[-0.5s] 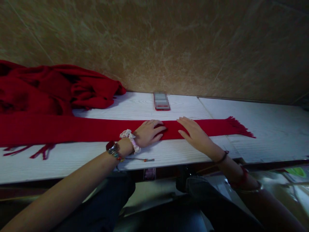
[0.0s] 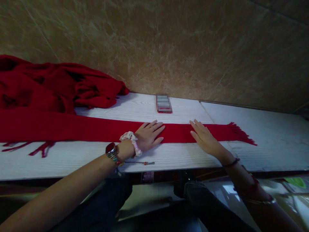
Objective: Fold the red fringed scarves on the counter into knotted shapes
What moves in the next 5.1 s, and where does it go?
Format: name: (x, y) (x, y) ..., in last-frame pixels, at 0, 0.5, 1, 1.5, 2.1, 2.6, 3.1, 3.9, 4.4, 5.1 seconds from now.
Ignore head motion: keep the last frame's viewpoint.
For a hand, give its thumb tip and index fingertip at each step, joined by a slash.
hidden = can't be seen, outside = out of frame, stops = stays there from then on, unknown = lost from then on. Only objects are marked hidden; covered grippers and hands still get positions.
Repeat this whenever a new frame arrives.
left hand: (162, 138)/(164, 128) (162, 139)/(162, 126) (158, 131)/(160, 129) (164, 139)/(166, 134) (165, 141)/(166, 137) (164, 141)/(166, 137) (164, 143)/(167, 138) (159, 141)/(168, 133) (160, 145)/(171, 138) (162, 144)/(171, 138)
right hand: (190, 133)/(188, 122) (202, 134)/(198, 125) (172, 132)/(166, 126) (173, 139)/(167, 132) (180, 141)/(173, 137) (183, 140)/(174, 138) (182, 141)/(174, 138) (184, 140)/(179, 140) (182, 139)/(178, 134) (229, 128)/(226, 124)

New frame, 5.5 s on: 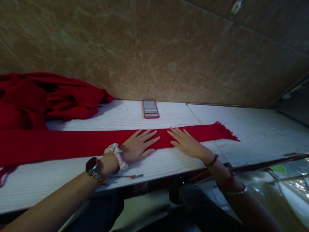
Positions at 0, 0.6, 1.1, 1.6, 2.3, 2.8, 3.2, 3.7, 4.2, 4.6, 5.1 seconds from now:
left hand: (154, 150)/(159, 139) (154, 150)/(159, 139) (154, 150)/(159, 139) (149, 146)/(155, 136) (145, 145)/(150, 134) stops
right hand: (171, 141)/(166, 130) (192, 129)/(190, 121) (193, 133)/(190, 126) (175, 137)/(172, 129) (187, 134)/(187, 128) (159, 137)/(158, 128) stops

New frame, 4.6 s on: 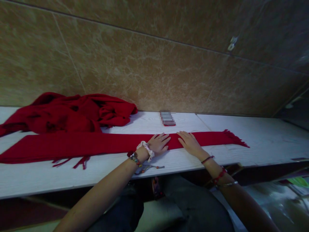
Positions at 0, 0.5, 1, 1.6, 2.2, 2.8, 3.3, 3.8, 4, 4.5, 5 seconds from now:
right hand: (179, 140)/(177, 134) (179, 140)/(176, 134) (179, 143)/(174, 137) (183, 143)/(180, 135) (191, 140)/(188, 134) (192, 140)/(189, 135) (187, 142)/(182, 137) (182, 147)/(177, 140) (178, 147)/(173, 143) (188, 148)/(180, 145) (191, 147)/(181, 145)

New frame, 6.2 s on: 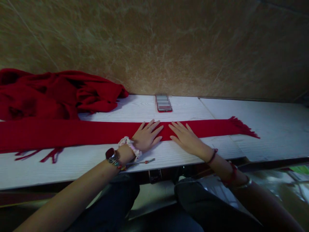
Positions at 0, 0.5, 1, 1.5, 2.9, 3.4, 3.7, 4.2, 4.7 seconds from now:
left hand: (161, 136)/(163, 127) (160, 137)/(157, 124) (169, 134)/(168, 122) (169, 134)/(168, 122) (179, 127)/(178, 124) (153, 130)/(152, 124) (140, 131)/(140, 123) (132, 128)/(132, 118) (98, 134)/(104, 123)
right hand: (172, 137)/(169, 125) (212, 127)/(212, 121) (185, 131)/(181, 122) (216, 123)/(214, 118) (199, 137)/(193, 133) (190, 131)/(185, 127) (188, 128)/(185, 122) (163, 127)/(157, 118) (140, 140)/(136, 130)

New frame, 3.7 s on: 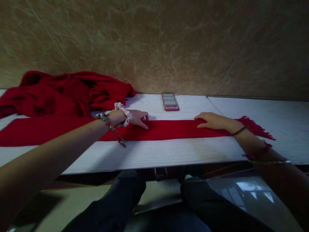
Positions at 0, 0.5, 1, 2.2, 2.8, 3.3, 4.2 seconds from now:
left hand: (147, 129)/(147, 122) (139, 126)/(139, 116) (108, 132)/(113, 121) (16, 148)/(30, 140) unknown
right hand: (196, 126)/(192, 121) (169, 126)/(164, 117) (147, 138)/(144, 128) (69, 144)/(73, 145) (66, 141)/(67, 144) (68, 144)/(67, 145) (73, 137)/(69, 140)

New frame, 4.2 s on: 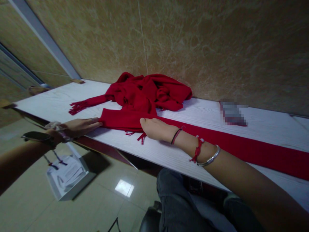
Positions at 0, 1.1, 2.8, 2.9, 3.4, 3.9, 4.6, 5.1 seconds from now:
left hand: (93, 125)/(101, 125) (119, 127)/(121, 125) unknown
right hand: (147, 125)/(142, 126) (142, 131)/(141, 132) (144, 143)/(138, 132) (146, 143)/(140, 130) (167, 134)/(162, 124) (226, 140)/(218, 130) (218, 144)/(211, 130) (260, 152)/(250, 137)

